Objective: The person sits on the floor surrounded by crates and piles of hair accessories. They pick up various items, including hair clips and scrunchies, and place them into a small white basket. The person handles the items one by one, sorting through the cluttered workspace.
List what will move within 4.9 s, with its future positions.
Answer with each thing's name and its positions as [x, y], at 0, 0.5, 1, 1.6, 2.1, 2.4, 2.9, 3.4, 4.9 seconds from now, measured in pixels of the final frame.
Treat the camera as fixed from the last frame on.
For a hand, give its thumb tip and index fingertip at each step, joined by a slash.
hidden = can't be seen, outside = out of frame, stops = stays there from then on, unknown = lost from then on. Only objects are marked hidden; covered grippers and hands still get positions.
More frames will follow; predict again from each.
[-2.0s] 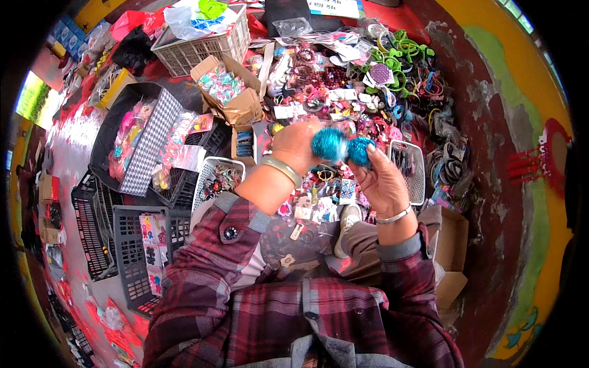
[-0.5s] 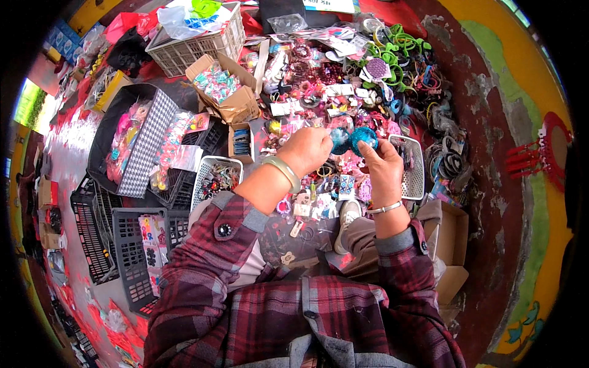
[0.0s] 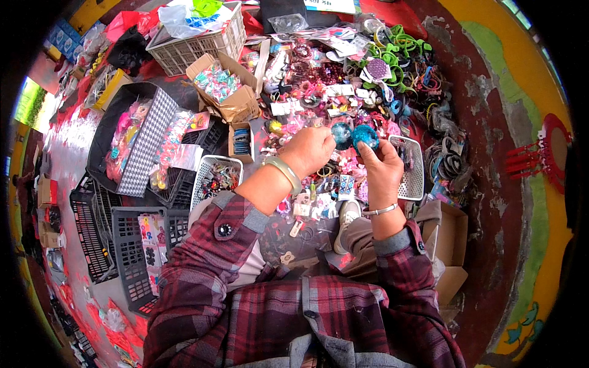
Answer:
teal sequin hat hair clip: [364, 138] [370, 135] [383, 127] [368, 129] [372, 127] [373, 132] [369, 143] [380, 135] [365, 152]
teal sequin hat hair clip: [341, 136] [344, 136] [358, 136] [348, 153] [352, 151] [351, 154] [348, 164] [360, 155] [349, 174]
clear plastic wrapper: [338, 133] [340, 132] [358, 135] [346, 145] [350, 144] [350, 145] [348, 156] [355, 144] [346, 168]
left hand: [333, 138]/[326, 143] [333, 136]/[327, 143] [347, 148]/[344, 153] [341, 144]/[350, 140] [345, 139]/[353, 143] [345, 141]/[352, 144] [347, 148]/[352, 151] [349, 136]/[353, 143] [350, 156]/[353, 161]
right hand: [363, 144]/[365, 141] [358, 147]/[363, 136] [362, 150]/[361, 143] [359, 161]/[362, 161] [364, 158]/[365, 156] [366, 157]/[366, 153] [365, 159]/[362, 147] [377, 153]/[374, 144] [379, 144]/[373, 147]

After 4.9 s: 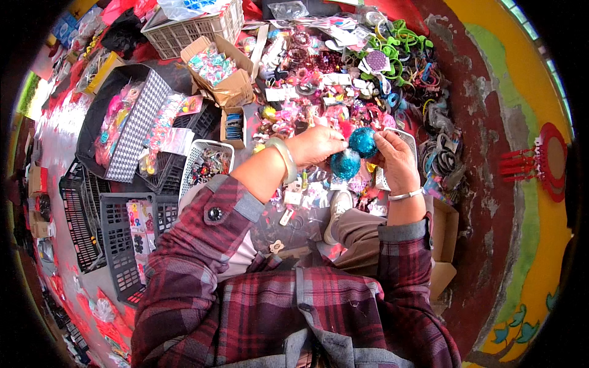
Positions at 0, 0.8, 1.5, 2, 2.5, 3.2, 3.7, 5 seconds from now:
teal sequin hat hair clip: [363, 142] [355, 156] [358, 148] [384, 131] [388, 119] [346, 113] [349, 138] [370, 144]
teal sequin hat hair clip: [345, 164] [340, 179] [345, 173] [358, 148] [392, 151] [350, 156] [346, 171] [330, 158]
clear plastic wrapper: [342, 157] [333, 170] [334, 173] [337, 172] [324, 168] [305, 165] [310, 176] [312, 179]
clear plastic backing card: hidden hidden hidden hidden [393, 135] [355, 140] [351, 159] [378, 141]
left hand: [347, 145]/[349, 151] [338, 151]/[340, 157] [344, 153]/[349, 153] [343, 166]/[352, 158] [323, 154]/[338, 161] [339, 122]/[348, 110] [346, 139]/[353, 133] [345, 143]/[351, 144]
right hand: [378, 134]/[372, 137] [365, 147]/[362, 147] [359, 153]/[362, 148] [391, 140]/[391, 128] [390, 156]/[405, 136] [366, 164]/[357, 154] [362, 146]/[372, 142] [398, 130]/[398, 131]

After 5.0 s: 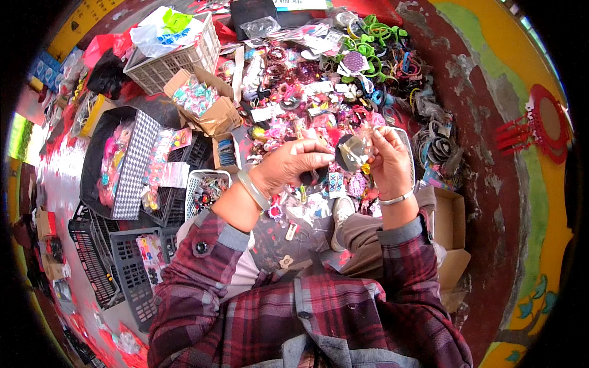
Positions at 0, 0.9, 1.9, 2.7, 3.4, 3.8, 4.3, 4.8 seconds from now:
teal sequin hat hair clip: [351, 153] [343, 160] [343, 171] [334, 161] [307, 131] [331, 156] [364, 159] hidden
teal sequin hat hair clip: [313, 174] [316, 177] [315, 186] [313, 177] [293, 153] [309, 170] [313, 154] [313, 162]
clear plastic wrapper: [299, 197] [301, 198] [301, 204] [297, 201] [288, 181] [289, 206] [293, 195] [296, 201]
clear plastic backing card: [358, 148] [352, 151] [344, 167] [343, 154] hidden hidden hidden hidden
left hand: [325, 157]/[332, 157] [328, 157]/[338, 153] [331, 170]/[339, 166] [325, 157]/[335, 155] [300, 130]/[307, 128] [315, 142]/[326, 147] [313, 135]/[321, 146] [316, 143]/[320, 153]
right hand: [377, 133]/[378, 134] [369, 136]/[372, 137] [349, 151]/[350, 148] [357, 143]/[357, 141] [347, 195]/[344, 182] [334, 162]/[333, 146] [374, 131]/[367, 140] [334, 163]/[327, 153]

